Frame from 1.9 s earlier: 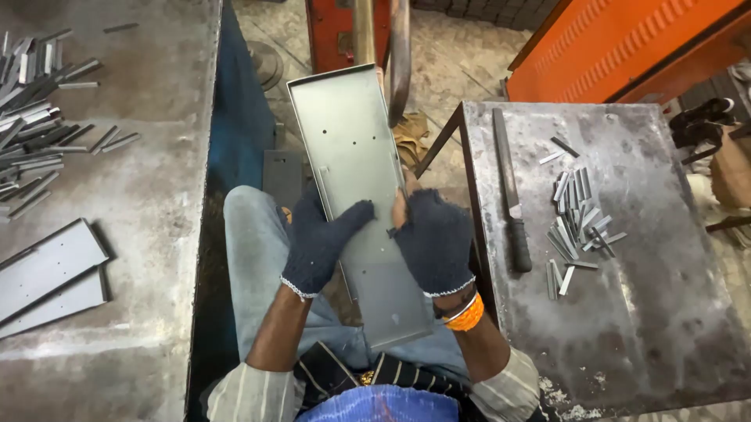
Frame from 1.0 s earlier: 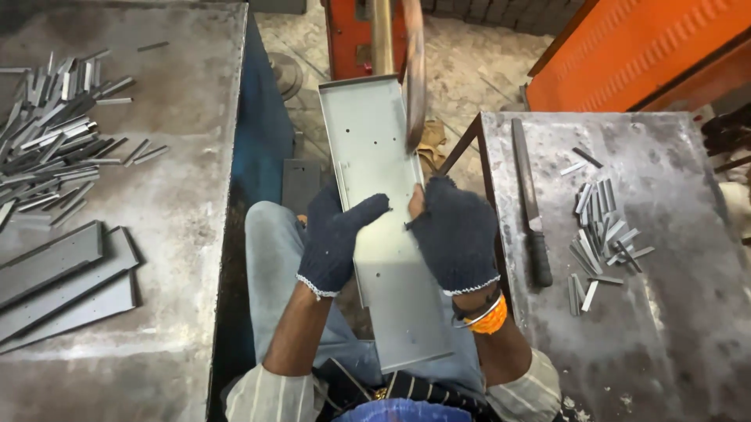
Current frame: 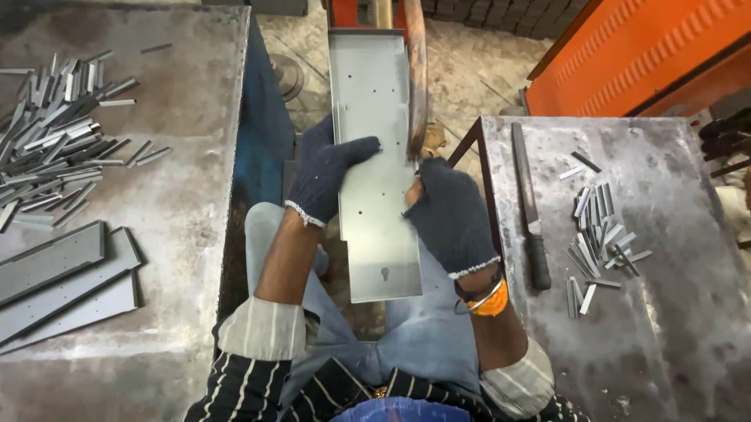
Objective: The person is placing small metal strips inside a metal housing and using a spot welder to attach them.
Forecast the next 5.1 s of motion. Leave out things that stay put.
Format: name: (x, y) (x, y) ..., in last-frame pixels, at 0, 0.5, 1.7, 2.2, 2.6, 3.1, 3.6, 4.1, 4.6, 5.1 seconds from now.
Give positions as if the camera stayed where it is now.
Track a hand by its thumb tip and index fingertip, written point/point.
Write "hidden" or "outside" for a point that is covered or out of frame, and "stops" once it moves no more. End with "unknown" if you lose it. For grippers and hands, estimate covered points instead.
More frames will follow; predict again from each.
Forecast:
grey sheet-metal housing: (378, 168) (358, 207) outside outside outside outside outside outside outside hidden
grey sheet-metal housing: (45, 263) (45, 263) (45, 263) (45, 263) (45, 263) (38, 280) (131, 301) (161, 292) (177, 250) (366, 245)
grey sheet-metal housing: (67, 288) (67, 288) (67, 288) (67, 288) (67, 288) (72, 291) (150, 326) (180, 288) stops
grey sheet-metal housing: (80, 311) (80, 311) (80, 311) (80, 311) (80, 311) (97, 297) (156, 318) (168, 316) hidden hidden
small flat metal spacer bar: hidden hidden (183, 406) (175, 363) (202, 334) (210, 320) (209, 328) (221, 313) (308, 245) (534, 231)
left hand: (372, 144)/(373, 128) (361, 179)/(359, 155) outside (139, 334)/(94, 330) (152, 270)/(100, 256) (141, 286)/(69, 270) (185, 291)/(166, 281) (151, 280)/(129, 285) (133, 239)/(141, 230) (362, 220)/(362, 214)
right hand: (414, 190)/(424, 189) (407, 225)/(408, 209) (198, 411)/(202, 394) (180, 368)/(195, 359) (209, 336)/(218, 334) (217, 322)/(227, 322) (215, 329)/(224, 327) (226, 314)/(235, 313) (310, 253)/(310, 245) (529, 240)/(537, 247)

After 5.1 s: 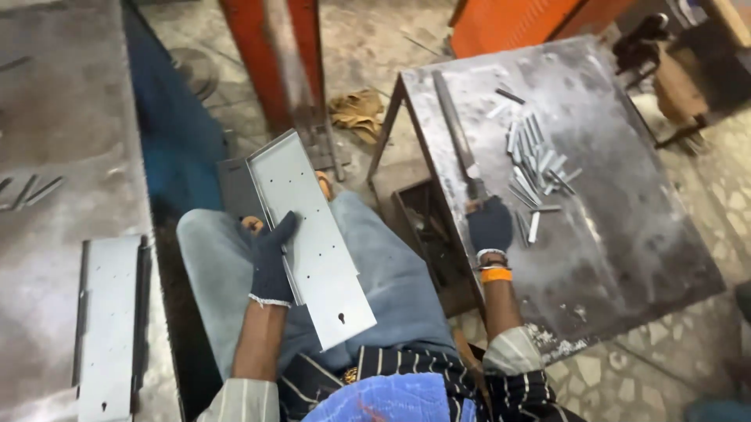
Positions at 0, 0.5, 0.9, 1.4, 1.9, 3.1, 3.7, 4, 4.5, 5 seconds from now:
grey sheet-metal housing: (311, 240) (324, 238) (324, 227) (298, 242) (280, 242) (268, 207) (239, 138) (238, 147) (234, 190) (94, 419)
small flat metal spacer bar: (475, 191) (426, 196) (371, 201) (312, 217) (330, 216) hidden hidden hidden hidden (156, 371)
small metal strip: hidden hidden hidden (300, 233) (317, 202) (320, 154) (317, 134) (318, 143) (319, 159) hidden
left hand: (292, 218)/(294, 211) (286, 215)/(288, 209) (311, 221)/(313, 210) (301, 236)/(301, 223) (291, 231)/(289, 220) (283, 179)/(284, 168) (260, 109)/(263, 97) (263, 124)/(262, 108) (264, 158)/(269, 142) (87, 404)/(82, 406)
right hand: (472, 201)/(481, 206) (526, 198)/(533, 196) (379, 205)/(401, 208) (317, 225)/(325, 218) (328, 217)/(341, 194) (321, 179)/(335, 175) (322, 166)/(332, 162) (322, 189)/(327, 173) (323, 196)/(343, 197) (169, 379)/(189, 358)

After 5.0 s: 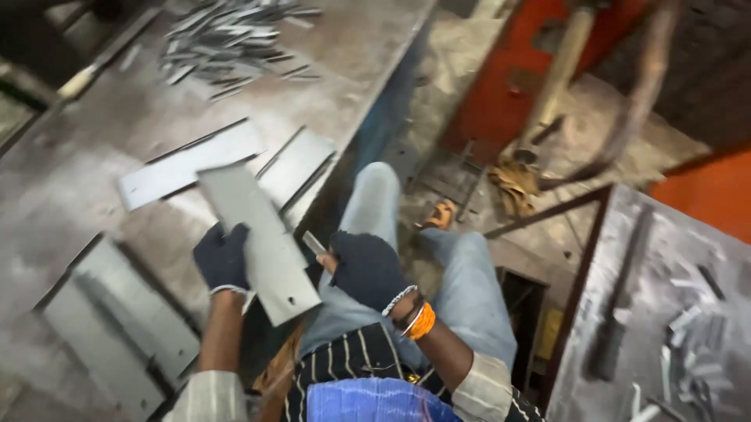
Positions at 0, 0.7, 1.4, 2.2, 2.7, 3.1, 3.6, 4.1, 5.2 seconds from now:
grey sheet-metal housing: (258, 243) (135, 304) stops
grey sheet-metal housing: (291, 171) (291, 171) (273, 178) (450, 223) (515, 272) (507, 265) (501, 262) (506, 267) (511, 248)
small flat metal spacer bar: (316, 246) (295, 268) (336, 238) (560, 261) hidden hidden hidden (530, 259) (555, 253)
small metal strip: hidden hidden hidden hidden hidden hidden hidden (516, 248) (557, 236)
left hand: (243, 227)/(236, 225) (131, 278)/(98, 278) (296, 194)/(251, 152) (443, 198)/(445, 193) (507, 250)/(505, 243) (496, 247)/(493, 232) (487, 241)/(483, 233) (501, 251)/(504, 250) (495, 246)/(492, 231)
right hand: (320, 259)/(337, 256) (302, 280)/(320, 277) (339, 251)/(349, 254) (544, 267)/(547, 271) (660, 399)/(666, 419) (640, 345)/(657, 365) (647, 347)/(657, 362) (515, 256)/(531, 261) (541, 271)/(564, 237)

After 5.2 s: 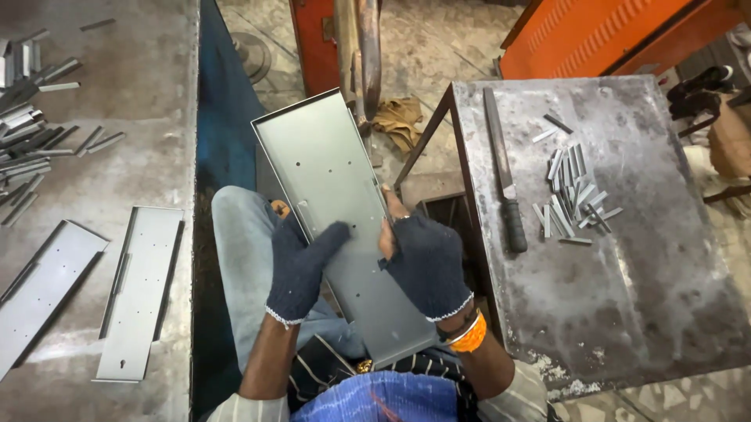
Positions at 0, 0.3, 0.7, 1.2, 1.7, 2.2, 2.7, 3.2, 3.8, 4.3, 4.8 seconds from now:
grey sheet-metal housing: (345, 225) (349, 208) (348, 191) (346, 186) (350, 195) (342, 134) (336, 137) (314, 183) (176, 399) outside outside
small flat metal spacer bar: (385, 206) (389, 183) hidden hidden hidden hidden hidden hidden hidden (160, 389) (169, 334)
small metal strip: (378, 190) (381, 172) (376, 146) (376, 142) (380, 136) (383, 129) (380, 134) (355, 157) hidden hidden hidden
left hand: (340, 226)/(336, 212) (348, 209)/(340, 193) (335, 173)/(333, 160) (340, 165)/(341, 148) (345, 175)/(344, 157) (336, 104)/(341, 92) (331, 112)/(332, 99) (303, 173)/(304, 155) (152, 401)/(122, 405) outside (182, 290)/(95, 283)
right hand: (384, 228)/(383, 188) (387, 207)/(388, 163) (374, 176)/(383, 164) (379, 169)/(390, 172) (381, 187)/(394, 192) (385, 161)/(394, 158) (376, 186)/(388, 171) (350, 190)/(361, 181) (187, 375)/(195, 362) (175, 400)/(196, 381) (186, 337)/(186, 332)

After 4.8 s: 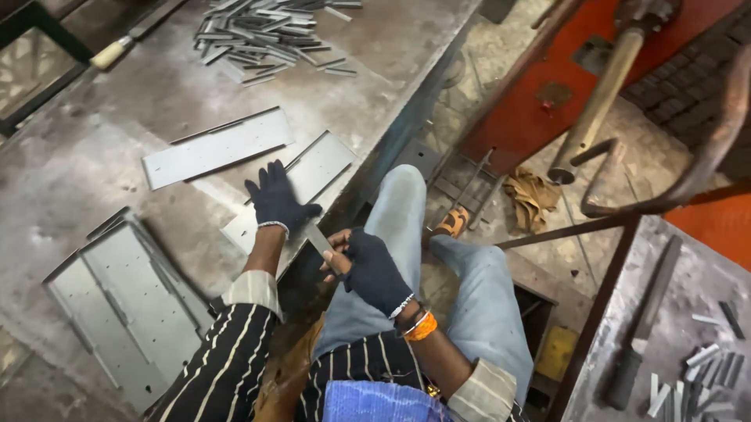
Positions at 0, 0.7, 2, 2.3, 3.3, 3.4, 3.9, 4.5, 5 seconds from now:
grey sheet-metal housing: (291, 191) (321, 183) (528, 289) (550, 307) (529, 276) (527, 276) (512, 271) (546, 253) (567, 244)
small flat metal spacer bar: (319, 241) (410, 207) (653, 351) (641, 342) (570, 287) (562, 277) (577, 292) (597, 261) hidden
small metal strip: hidden hidden hidden hidden (554, 275) (547, 278) (576, 269) (598, 246) (618, 228)
left hand: (319, 208)/(274, 160) (345, 200)/(285, 160) (526, 262)/(527, 254) (544, 278)/(544, 269) (522, 275)/(527, 270) (520, 274)/(525, 266) (507, 265)/(509, 258) (542, 255)/(536, 239) (568, 232)/(561, 219)
right hand: (330, 253)/(328, 249) (416, 221)/(414, 214) (646, 355)/(657, 368) (656, 385)/(668, 396) (560, 291)/(576, 289) (565, 285)/(566, 284) (575, 287)/(601, 282) (584, 273)/(607, 252) (605, 249)/(610, 267)

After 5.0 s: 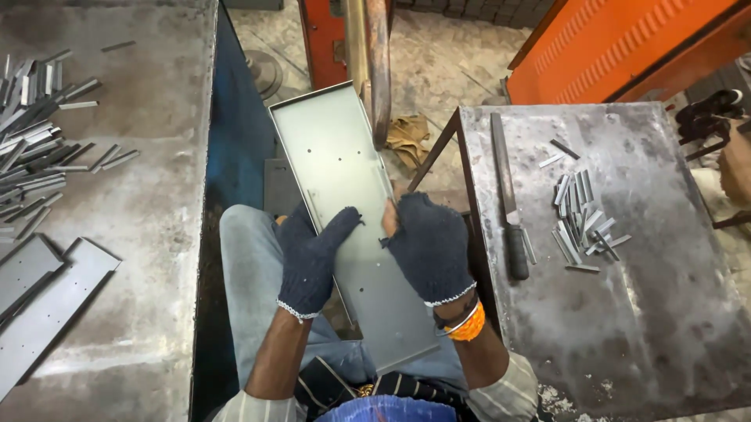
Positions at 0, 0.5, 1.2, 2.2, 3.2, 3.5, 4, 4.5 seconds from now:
grey sheet-metal housing: (354, 225) (357, 218) (351, 186) (343, 194) outside outside stops
grey sheet-metal housing: (53, 314) (53, 314) (53, 314) (53, 314) (53, 314) (53, 314) (56, 332) (135, 333)
grey sheet-metal housing: (23, 270) (23, 270) (23, 270) (23, 270) (23, 270) (23, 270) (23, 270) outside
small flat metal spacer bar: hidden hidden hidden hidden outside (149, 400) (169, 354) (176, 347)
small metal strip: (385, 183) (386, 170) (386, 162) (384, 180) hidden hidden hidden hidden
left hand: (350, 214)/(346, 202) (347, 195)/(345, 181) (341, 163)/(345, 154) (334, 179)/(340, 163) outside outside (76, 331)/outside (159, 296)/(126, 287)
right hand: (386, 208)/(401, 219) (384, 192)/(395, 191) (389, 191)/(405, 192) (386, 229)/(394, 221) outside (162, 404)/(168, 397) (179, 359)/(185, 352) (185, 350)/(190, 347)

